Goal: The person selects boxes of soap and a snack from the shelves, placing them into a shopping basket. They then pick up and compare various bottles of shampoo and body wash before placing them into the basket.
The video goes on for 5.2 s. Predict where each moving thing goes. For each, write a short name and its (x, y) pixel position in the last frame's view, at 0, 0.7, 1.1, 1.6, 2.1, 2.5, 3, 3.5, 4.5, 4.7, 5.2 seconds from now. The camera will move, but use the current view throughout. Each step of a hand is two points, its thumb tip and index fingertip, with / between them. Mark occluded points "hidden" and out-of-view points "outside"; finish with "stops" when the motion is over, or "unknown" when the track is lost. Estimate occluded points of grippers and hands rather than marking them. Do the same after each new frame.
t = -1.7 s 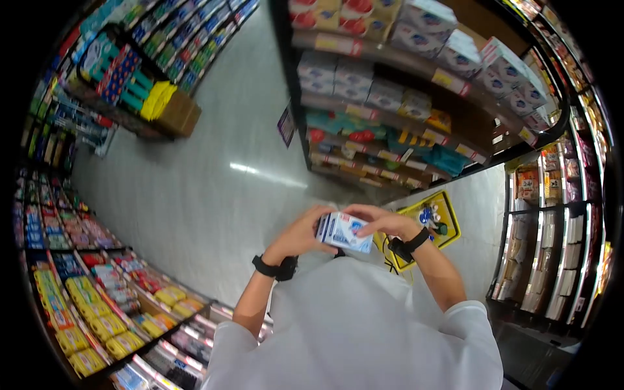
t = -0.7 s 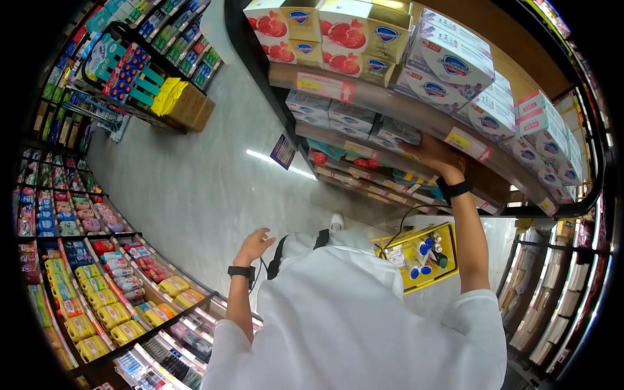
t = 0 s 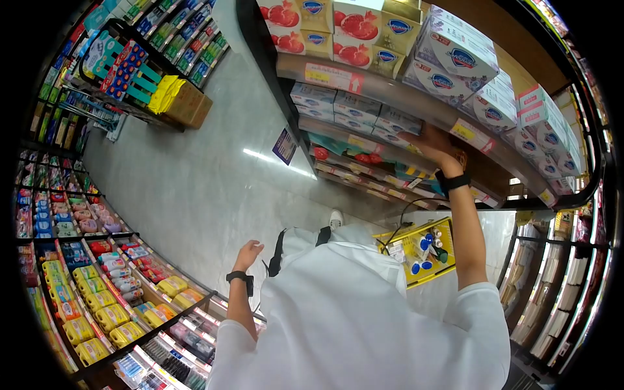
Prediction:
pink Lux soap box: (397, 253) (397, 253) (397, 253) (397, 253) (397, 253) (397, 253) (397, 253) (397, 255) (416, 285) (431, 299) (445, 339)
purple and white soap box: hidden (395, 250) (395, 250) (395, 250) (395, 250) (395, 250) (395, 250) (395, 249) (425, 273) (443, 284) (450, 331)
left hand: (263, 244)/(258, 241) (254, 276)/(253, 276) (285, 278)/(284, 276) (292, 285)/(289, 284) (330, 311)/(327, 307) (333, 316)/(328, 308) (337, 285)/(336, 285) (314, 292)/(312, 293) (419, 289)/(419, 268) (439, 305)/(439, 277) (445, 333)/(449, 324)
right hand: (402, 133)/(415, 110) (373, 316)/(374, 316) (357, 356)/(358, 353) (365, 369)/(366, 364) (394, 357)/(393, 356) (412, 324)/(411, 320) (398, 268)/(406, 266) (396, 251)/(408, 255) (428, 292)/(437, 272) (440, 308)/(453, 286) (448, 356)/(464, 331)

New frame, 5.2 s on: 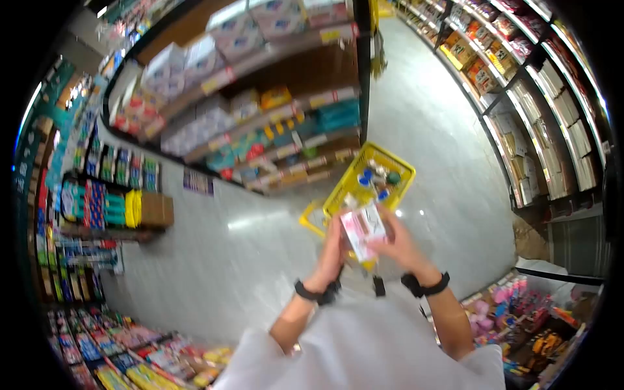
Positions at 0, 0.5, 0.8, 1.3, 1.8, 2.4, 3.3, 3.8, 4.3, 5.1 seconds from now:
pink Lux soap box: (366, 230) (414, 243) (399, 245) (380, 106) outside outside outside stops
purple and white soap box: (351, 214) (369, 257) (319, 268) (273, 289) (273, 294) (271, 278) (265, 261) (251, 326) (241, 290) (232, 271)
left hand: (333, 218)/(349, 211) (351, 254)/(344, 242) (308, 281)/(302, 259) (268, 291)/(261, 283) (270, 282)/(276, 286) (272, 272)/(272, 270) (258, 261)/(256, 254) (251, 326)/(245, 316) (238, 292)/(232, 282) (231, 273)/(226, 265)
right hand: (369, 243)/(375, 204) (423, 247)/(417, 226) (411, 249)/(404, 224) (388, 115)/(382, 87) outside outside (395, 291)/(394, 292) (366, 298)/(364, 296) (355, 310)/(356, 308) (141, 255)/(135, 243)

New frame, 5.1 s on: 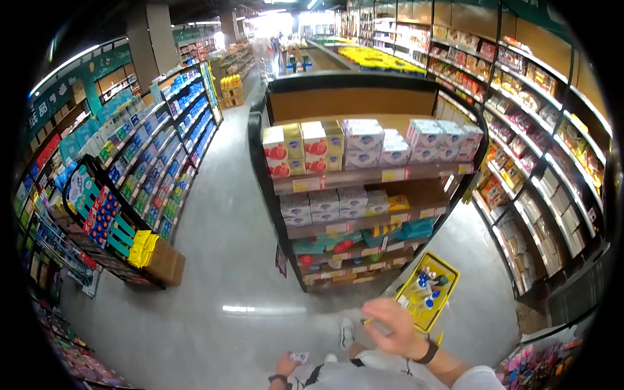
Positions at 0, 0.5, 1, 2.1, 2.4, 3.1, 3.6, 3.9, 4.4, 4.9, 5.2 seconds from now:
purple and white soap box: (298, 358) (325, 316) (362, 244) (371, 234) (370, 233) (366, 231) (364, 230) (383, 199) (410, 142) (391, 118) (389, 129)

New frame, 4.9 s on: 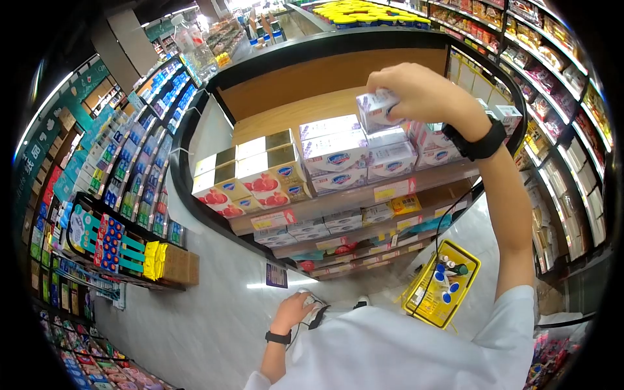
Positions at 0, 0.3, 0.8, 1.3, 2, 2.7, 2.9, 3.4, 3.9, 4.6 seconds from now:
purple and white soap box: (380, 109) (380, 124) (388, 126) stops
gold pomegranate soap box: (419, 296) (419, 296) (419, 296) (419, 296) (419, 296) (419, 296) (419, 296) (419, 294) (425, 324) (346, 388)
white, pink and mint soap box: hidden hidden hidden hidden (416, 291) (416, 291) (416, 291) (374, 330) (318, 368) hidden
left hand: (315, 303)/(309, 293) (304, 312)/(298, 304) (304, 321)/(298, 316) (295, 368)/(295, 365) (328, 339)/(330, 337) (313, 385)/(312, 385) (353, 359)/(352, 356) (356, 367)/(355, 365) (349, 370)/(348, 361) (345, 379)/(353, 371)
right hand: (395, 112)/(378, 89) (390, 128)/(375, 104) (390, 117)/(381, 97) (384, 301)/(384, 290) outside (433, 308)/(433, 309) (422, 295)/(426, 294) (420, 286)/(429, 288) (435, 323)/(439, 315) (359, 387)/(361, 371)

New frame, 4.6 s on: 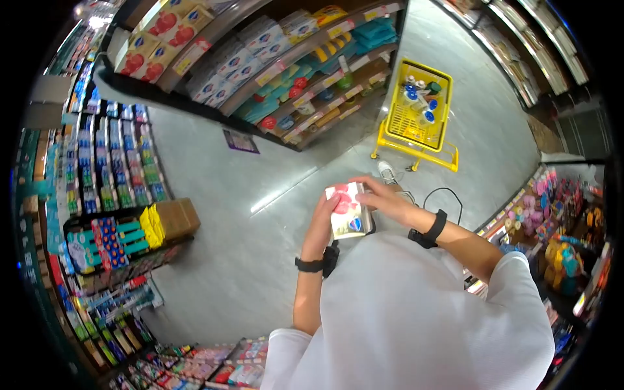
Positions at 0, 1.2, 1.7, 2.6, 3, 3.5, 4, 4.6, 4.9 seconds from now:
gold pomegranate soap box: (348, 211) (299, 74) (120, 23) (117, 45) stops
white, pink and mint soap box: hidden hidden (308, 233) (259, 175) (306, 148) (348, 96) outside outside outside
left hand: (337, 192)/(344, 183) (287, 166)/(279, 163) (280, 223)/(277, 226) (210, 183)/(210, 179) (237, 133)/(239, 114) (279, 94)/(280, 79) (279, 185)/(275, 185) (304, 229)/(304, 227) (289, 219)/(291, 221)
right hand: (358, 194)/(353, 178) (307, 73)/(286, 51) (125, 15)/(104, 17) (112, 61)/(100, 54) (255, 127)/(253, 101) (316, 62)/(311, 41) unknown

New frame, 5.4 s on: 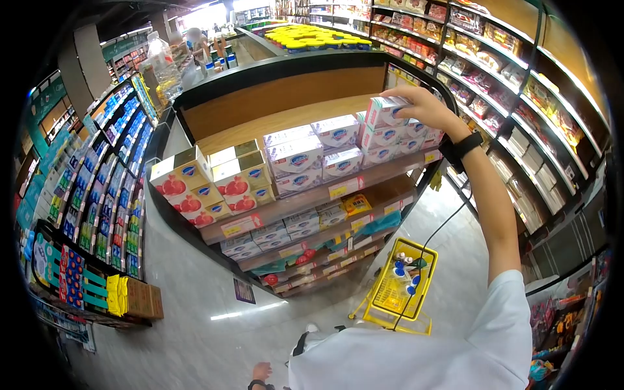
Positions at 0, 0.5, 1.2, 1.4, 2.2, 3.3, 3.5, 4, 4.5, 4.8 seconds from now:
small yellow packet: hidden hidden hidden hidden (401, 288) (393, 288) (400, 278) (403, 252) (368, 200) (351, 202)
left hand: (268, 360)/(269, 362) (267, 354)/(266, 355) (275, 361)/(275, 362) (275, 353)/(275, 355) (297, 321)/(295, 322) (324, 362)/(321, 364) (324, 358)/(320, 358) (297, 345)/(298, 344) (290, 364)/(289, 365) (294, 377)/(293, 378)
right hand: (400, 113)/(386, 94) (398, 115)/(384, 94) (395, 240)/(395, 231) (391, 323)/(394, 316) (407, 332)/(408, 332) (394, 295)/(394, 292) (397, 288)/(400, 283) (408, 244)/(394, 245) (369, 206)/(365, 192) (355, 205)/(348, 192)

